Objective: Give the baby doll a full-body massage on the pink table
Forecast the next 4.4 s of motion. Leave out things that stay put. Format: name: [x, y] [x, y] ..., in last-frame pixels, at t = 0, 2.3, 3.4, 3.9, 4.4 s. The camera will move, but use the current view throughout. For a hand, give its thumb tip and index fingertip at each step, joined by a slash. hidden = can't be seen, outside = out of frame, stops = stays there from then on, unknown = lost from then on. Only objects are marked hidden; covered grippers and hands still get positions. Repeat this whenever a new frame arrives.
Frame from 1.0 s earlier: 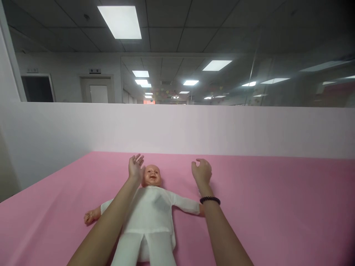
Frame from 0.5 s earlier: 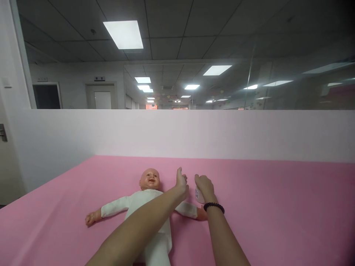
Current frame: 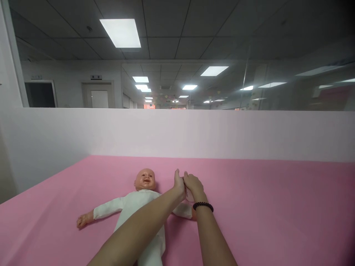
left hand: [178, 170]/[190, 176] [135, 162]/[140, 146] [138, 162]/[142, 147] [137, 166]/[142, 148] unknown
right hand: [187, 172]/[186, 180] [142, 160]/[143, 144] [145, 163]/[143, 145] [144, 169]/[143, 148] [162, 167]/[160, 147]

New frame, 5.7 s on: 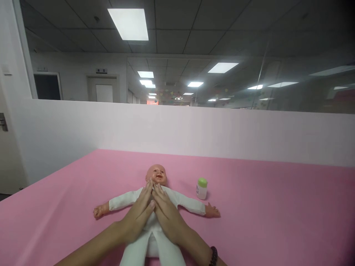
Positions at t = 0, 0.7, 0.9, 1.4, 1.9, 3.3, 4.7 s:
left hand: [154, 202]/[152, 183] [156, 208]/[154, 192] [155, 211]/[156, 192] [154, 216]/[157, 194] [155, 214]/[154, 193] [153, 216]/[155, 192] [148, 206]/[147, 212]
right hand: [152, 201]/[150, 187] [152, 209]/[151, 191] [155, 210]/[153, 193] [157, 215]/[153, 198] [156, 213]/[153, 195] [157, 214]/[153, 197] [167, 207]/[164, 195]

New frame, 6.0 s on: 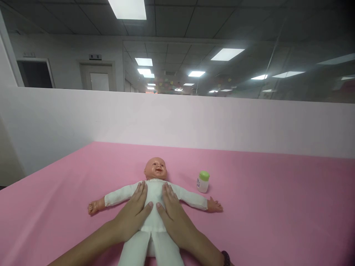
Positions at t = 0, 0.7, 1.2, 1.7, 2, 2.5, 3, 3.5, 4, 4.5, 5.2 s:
left hand: [153, 203]/[146, 185] [152, 209]/[154, 186] [154, 210]/[153, 187] [151, 204]/[146, 185] [150, 201]/[141, 185] [152, 210]/[153, 184] [154, 216]/[158, 191] [152, 210]/[154, 188] [151, 204]/[147, 187] [148, 204]/[153, 184] [154, 214]/[158, 190]
right hand: [157, 202]/[163, 186] [156, 210]/[153, 191] [155, 209]/[154, 189] [156, 203]/[163, 185] [157, 203]/[171, 188] [158, 205]/[157, 186] [155, 210]/[152, 193] [155, 207]/[157, 188] [158, 204]/[166, 188] [155, 210]/[154, 189] [152, 214]/[149, 192]

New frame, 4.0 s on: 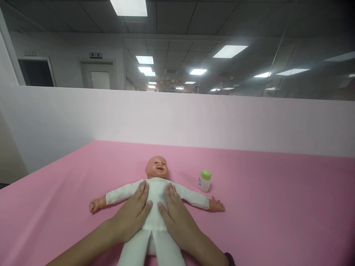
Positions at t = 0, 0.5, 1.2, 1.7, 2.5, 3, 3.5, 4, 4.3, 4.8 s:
left hand: [152, 203]/[148, 185] [149, 202]/[154, 182] [155, 212]/[159, 189] [154, 207]/[154, 185] [142, 192]/[137, 201] [154, 211]/[158, 186] [155, 211]/[156, 186] [155, 202]/[146, 184] [152, 200]/[140, 184] [142, 193]/[137, 204]
right hand: [159, 203]/[167, 186] [157, 208]/[155, 188] [153, 213]/[150, 190] [154, 206]/[157, 186] [172, 193]/[168, 196] [160, 206]/[152, 198] [154, 208]/[153, 188] [157, 201]/[163, 183] [160, 200]/[168, 184] [172, 197]/[174, 194]

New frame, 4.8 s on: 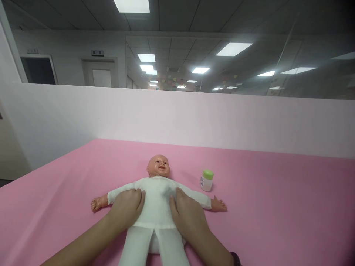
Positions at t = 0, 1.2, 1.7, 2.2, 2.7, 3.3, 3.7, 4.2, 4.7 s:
left hand: [144, 191]/[139, 202] [143, 181]/[131, 195] [143, 185]/[146, 175] [146, 192]/[144, 179] [131, 196]/[133, 179] [119, 196]/[127, 186] [118, 193]/[122, 182] [114, 189]/[118, 177] [111, 184]/[115, 173]
right hand: [173, 196]/[175, 193] [199, 182]/[205, 189] [181, 185]/[178, 179] [181, 195]/[178, 183] unknown

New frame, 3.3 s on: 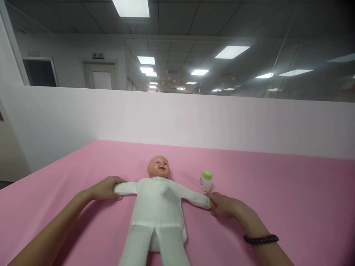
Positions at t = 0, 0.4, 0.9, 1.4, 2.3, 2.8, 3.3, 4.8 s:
left hand: [120, 197]/[128, 187] [119, 193]/[123, 183] [115, 189]/[119, 178] [112, 185]/[116, 173] [117, 169]/[120, 167] [117, 171]/[122, 172] [124, 172]/[123, 168] [146, 200]/[153, 191]
right hand: [218, 214]/[207, 205] [223, 215]/[216, 208] [220, 210]/[222, 203] [216, 191]/[213, 190] [214, 192]/[211, 186] [213, 191]/[210, 187] [211, 177]/[205, 172] [166, 212]/[157, 207]

